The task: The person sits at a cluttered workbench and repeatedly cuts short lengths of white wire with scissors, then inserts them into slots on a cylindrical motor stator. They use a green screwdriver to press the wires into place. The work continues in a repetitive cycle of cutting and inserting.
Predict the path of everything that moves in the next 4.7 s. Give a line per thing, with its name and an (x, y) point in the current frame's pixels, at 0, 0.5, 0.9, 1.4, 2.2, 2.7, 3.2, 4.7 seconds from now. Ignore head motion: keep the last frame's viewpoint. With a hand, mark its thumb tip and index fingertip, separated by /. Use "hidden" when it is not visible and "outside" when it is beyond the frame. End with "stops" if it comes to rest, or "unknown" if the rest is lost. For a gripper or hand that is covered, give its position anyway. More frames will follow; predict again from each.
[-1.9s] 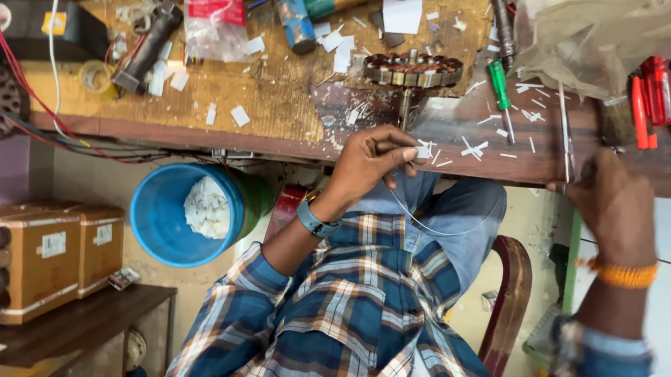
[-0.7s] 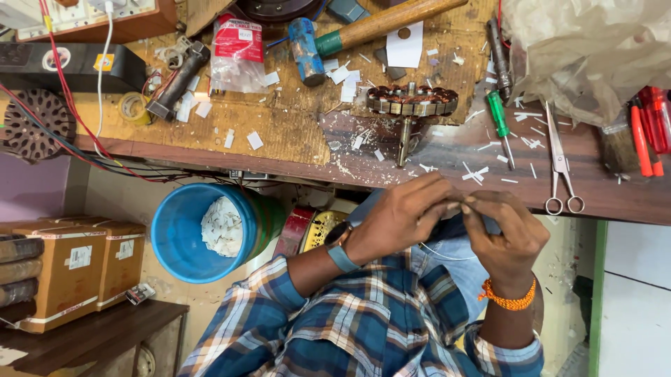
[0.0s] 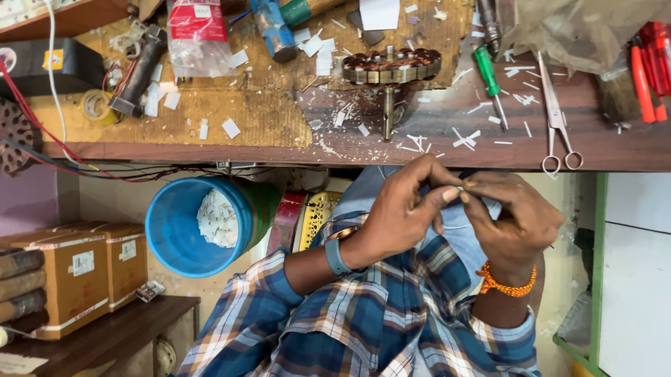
copper-wound motor stator with shaft: (391, 68) (391, 68) (391, 68) (391, 68) (391, 68) (391, 68) (391, 68) (419, 73)
small white insulation piece: (461, 188) (454, 172) (485, 171) (453, 157) (443, 157) (453, 163) (445, 216) (448, 90)
left hand: (455, 190)/(453, 188) (436, 177)/(438, 170) (474, 173)/(475, 164) (444, 163)/(447, 152) (434, 160)/(426, 160) (444, 171)/(441, 164) (432, 226)/(445, 204) (423, 92)/(434, 53)
right hand: (461, 185)/(478, 184) (459, 167)/(464, 164) (491, 178)/(495, 162) (458, 159)/(469, 148) (447, 158)/(452, 148) (453, 164)/(461, 155) (451, 212)/(453, 204) (457, 90)/(461, 89)

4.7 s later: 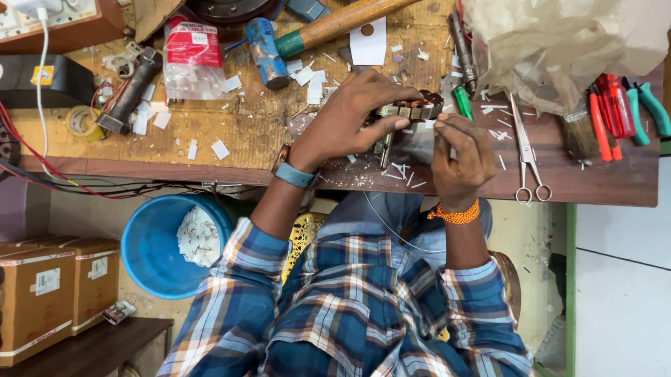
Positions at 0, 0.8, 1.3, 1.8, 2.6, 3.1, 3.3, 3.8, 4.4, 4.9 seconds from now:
green screwdriver: (464, 108) (464, 108) (464, 108) (464, 108) (464, 108) (464, 108) (464, 108) (464, 108) (464, 109) (496, 158)
copper-wound motor stator with shaft: (404, 108) (412, 110) (422, 110) (423, 109) (409, 111) (396, 110) (394, 111) (401, 111) (413, 112) (405, 109)
small white insulation piece: (430, 124) (424, 122) (436, 122) (433, 122) (414, 123) (403, 123) (402, 124) (408, 126) hidden hidden
left hand: (407, 125)/(417, 89) (418, 128)/(427, 90) (430, 129)/(438, 92) (424, 132)/(437, 90) (403, 127)/(426, 92) (400, 131)/(400, 88) (398, 130)/(393, 93) (406, 126)/(399, 100) (417, 130)/(423, 104) (405, 133)/(413, 86)
right hand: (438, 123)/(442, 124) (426, 124)/(433, 125) (439, 126)/(440, 126) (439, 130)/(437, 124) (424, 124)/(421, 119) (405, 129)/(422, 101) (404, 126)/(418, 100) (409, 124)/(423, 106) (469, 121)/(483, 105) (480, 158)/(499, 149)

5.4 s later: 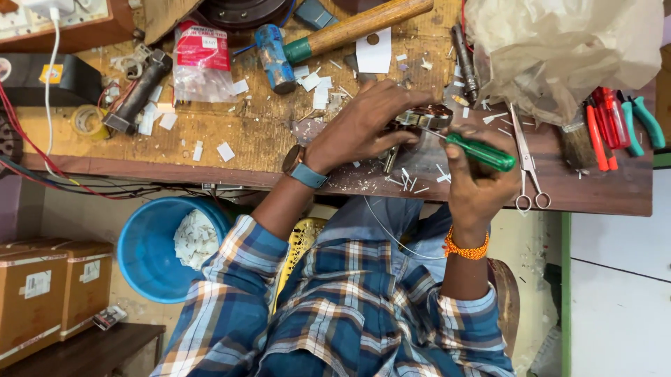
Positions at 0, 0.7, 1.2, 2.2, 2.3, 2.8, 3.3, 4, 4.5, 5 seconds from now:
steel scissors: (525, 159) (525, 159) (520, 148) (525, 148) (524, 148) (523, 146) (523, 147) (526, 160) (526, 160) (525, 185)
green screwdriver: (469, 147) (454, 164) (485, 133) stops
copper-wound motor stator with shaft: (411, 117) (398, 114) (384, 109) (366, 96) stops
small white insulation piece: hidden hidden hidden hidden hidden hidden hidden (361, 198) (384, 234) (407, 226)
left hand: (415, 143)/(432, 97) (404, 137)/(416, 97) (380, 125)/(398, 93) (309, 79)/(316, 66) (310, 79)/(317, 69) (311, 92)/(308, 68) (319, 80)/(320, 69) (361, 191)/(362, 180) (385, 225)/(388, 218) (404, 219)/(410, 214)
right hand: (451, 146)/(470, 136) (448, 160)/(452, 145) (499, 127)/(505, 121) (538, 169)/(540, 164) (534, 170)/(537, 166) (525, 173)/(526, 167) (529, 173)/(530, 168) (373, 198)/(373, 192) (410, 231)/(419, 227) (514, 231)/(554, 202)

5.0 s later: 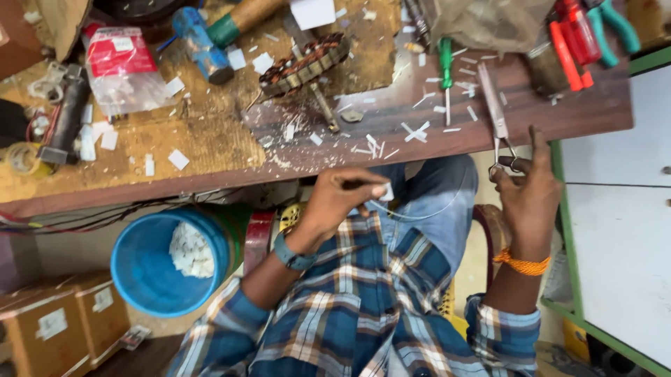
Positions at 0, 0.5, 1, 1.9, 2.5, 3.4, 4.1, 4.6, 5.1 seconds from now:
steel scissors: (499, 124) (408, 206) (405, 192) (455, 167) (471, 177) (399, 188) (395, 183) (397, 177) (453, 153)
small white insulation piece: (386, 193) (403, 165) (396, 164) (407, 187) (413, 191) (390, 151) (385, 146) (386, 143) (384, 132)
left hand: (382, 187)/(387, 180) (403, 158)/(401, 156) (397, 156)/(395, 157) (399, 192)/(402, 185) (410, 195)/(406, 189) (384, 146)/(387, 140) (381, 140)/(383, 135) (381, 135)/(383, 134) (384, 132)/(383, 116)
right hand: (498, 173)/(532, 134) (394, 260)/(382, 221) (395, 248)/(387, 225) (404, 196)/(409, 176) (408, 194)/(421, 179) (379, 248)/(370, 214) (385, 243)/(376, 215) (395, 241)/(387, 226) (406, 203)/(401, 187)

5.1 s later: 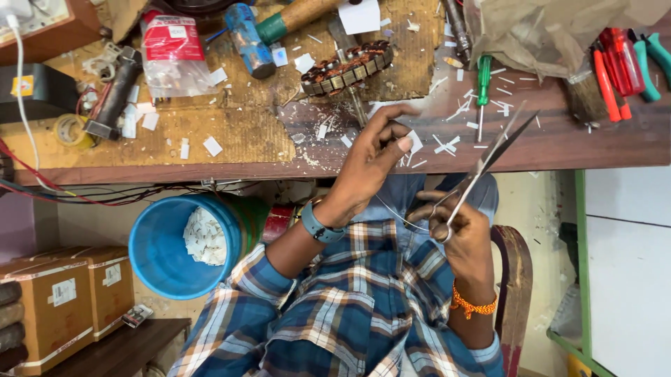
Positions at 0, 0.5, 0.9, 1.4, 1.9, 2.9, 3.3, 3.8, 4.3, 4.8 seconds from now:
steel scissors: (482, 170) (418, 199) (419, 195) (425, 194) (438, 208) (525, 116) stops
small white insulation piece: (414, 141) (419, 155) (418, 155) (424, 159) (420, 148) (419, 181) (430, 178) (418, 162) (429, 163) (422, 168)
left hand: (415, 142)/(415, 126) (411, 151)/(415, 151) (412, 151)/(413, 152) (418, 153)/(420, 156) (412, 144)/(417, 143) (413, 178)/(414, 174) (423, 180)/(424, 175) (402, 167)/(401, 162) (417, 170)/(423, 153) (408, 170)/(416, 163)
right hand: (427, 215)/(422, 199) (396, 261)/(392, 226) (399, 251)/(398, 225) (408, 251)/(398, 225) (426, 246)/(424, 229) (421, 180)/(428, 174) (436, 179)/(444, 171) (420, 158)/(422, 155) (434, 159)/(445, 158) (430, 172)/(430, 160)

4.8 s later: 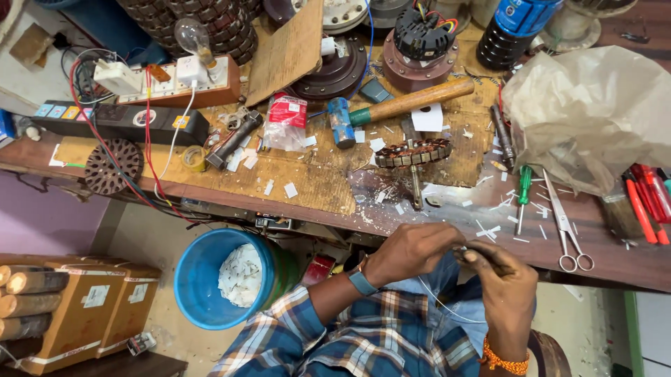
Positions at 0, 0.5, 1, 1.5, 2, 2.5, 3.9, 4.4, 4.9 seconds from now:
small white insulation piece: (462, 248) (471, 247) (483, 253) (480, 251) (488, 248) (492, 234) (471, 260) (468, 254) (467, 274)
left hand: (450, 246)/(459, 240) (461, 243)/(462, 236) (477, 254)/(478, 250) (474, 251)/(476, 243) (482, 252)/(485, 241) (472, 258)/(482, 239) (469, 259)/(465, 260) (454, 256)/(456, 252) (456, 285)/(467, 262)
right hand: (469, 255)/(470, 245) (471, 253)/(479, 241) (485, 259)/(497, 256) (483, 256)/(487, 247) (497, 248)/(496, 246) (479, 252)/(501, 237) (474, 261)/(488, 258) (472, 252)/(478, 251) (471, 272)/(477, 274)

